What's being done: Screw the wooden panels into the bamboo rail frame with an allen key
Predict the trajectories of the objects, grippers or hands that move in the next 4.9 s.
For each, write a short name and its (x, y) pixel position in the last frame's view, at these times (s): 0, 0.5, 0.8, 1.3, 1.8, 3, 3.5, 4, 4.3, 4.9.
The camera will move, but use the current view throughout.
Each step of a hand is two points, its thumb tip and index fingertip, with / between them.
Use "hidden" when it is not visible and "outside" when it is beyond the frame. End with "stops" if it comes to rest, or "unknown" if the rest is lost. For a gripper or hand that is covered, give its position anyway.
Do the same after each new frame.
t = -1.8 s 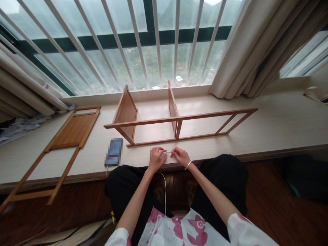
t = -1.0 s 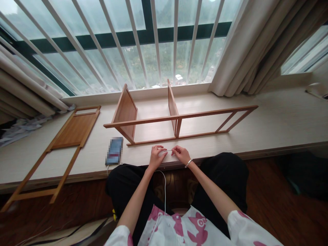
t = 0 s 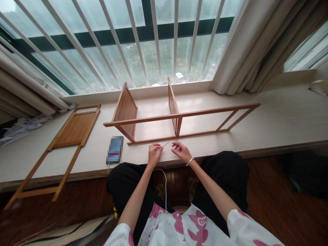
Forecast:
small metal allen key: (166, 144) (167, 147) (168, 147) (169, 148) (175, 151) (171, 156) (173, 157) (172, 156) (171, 153) (169, 148)
left hand: (162, 148)/(163, 149) (164, 149)/(165, 150) (165, 150)/(165, 151) (165, 151)/(166, 151) (165, 150)/(166, 150) (170, 153)/(170, 153) (171, 154)/(171, 155) (170, 153)/(170, 154) (165, 149)/(167, 149) (166, 149)/(167, 150)
right hand: (174, 150)/(173, 144) (175, 149)/(173, 145) (175, 148)/(173, 147) (176, 147)/(174, 146) (176, 147)/(173, 146) (172, 153)/(172, 152) (172, 154)/(173, 153) (172, 152)/(171, 151) stops

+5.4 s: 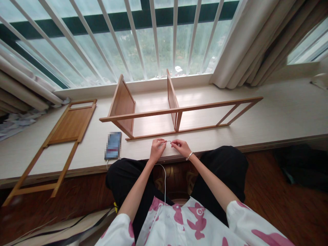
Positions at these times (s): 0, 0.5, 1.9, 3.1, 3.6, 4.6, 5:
left hand: (166, 144)/(167, 141) (162, 143)/(164, 140) (160, 140)/(162, 140) (172, 141)/(172, 141) (174, 143)/(174, 142) (180, 92)/(183, 89) (185, 99)/(186, 97)
right hand: (173, 144)/(172, 144) (174, 142)/(174, 142) (175, 140)/(174, 140) (175, 143)/(173, 139) (175, 142)/(174, 142) (182, 139)/(179, 137) (182, 139)/(179, 138)

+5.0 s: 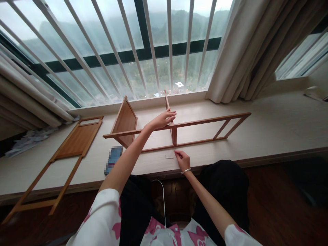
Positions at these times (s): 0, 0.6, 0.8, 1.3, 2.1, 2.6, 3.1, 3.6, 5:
bamboo rail frame with two wooden panels: (174, 129) (174, 129) (174, 129) (174, 129) (173, 130) (173, 130) (174, 131) (173, 132) (175, 144)
left hand: (176, 118)/(178, 116) (176, 119)/(178, 117) (175, 119)/(178, 118) (175, 119)/(178, 117) (175, 119)/(178, 117) (176, 120)/(176, 115) (175, 119)/(174, 111) (174, 116)/(174, 111) (176, 130)/(177, 120)
right hand: (177, 154)/(175, 152) (177, 148)/(175, 146) (177, 137)/(175, 135) (176, 132)/(174, 130) (176, 129)/(176, 126) (176, 128)/(176, 126) (176, 129)/(176, 126) (175, 128)/(176, 125) (179, 144)/(180, 142)

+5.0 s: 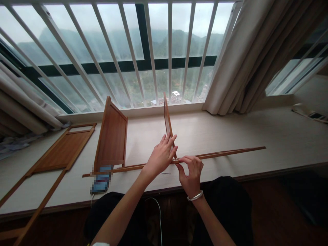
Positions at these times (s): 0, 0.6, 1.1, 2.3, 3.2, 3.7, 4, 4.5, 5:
bamboo rail frame with two wooden panels: (174, 160) (174, 164) (175, 164) (174, 164) (173, 154) (173, 150) stops
right hand: (180, 164)/(181, 161) (180, 167)/(181, 164) (181, 167)/(181, 165) (181, 166)/(180, 163) (178, 154)/(178, 151) (177, 149)/(177, 146) (176, 149)/(177, 145) stops

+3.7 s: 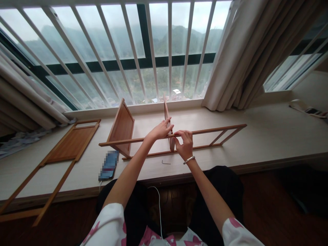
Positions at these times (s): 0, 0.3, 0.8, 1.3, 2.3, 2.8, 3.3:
left hand: (173, 126)/(172, 118) (173, 124)/(171, 117) (172, 123)/(171, 118) (172, 124)/(173, 118) (173, 128)/(173, 129) (172, 129)/(173, 128) (173, 134)/(175, 128)

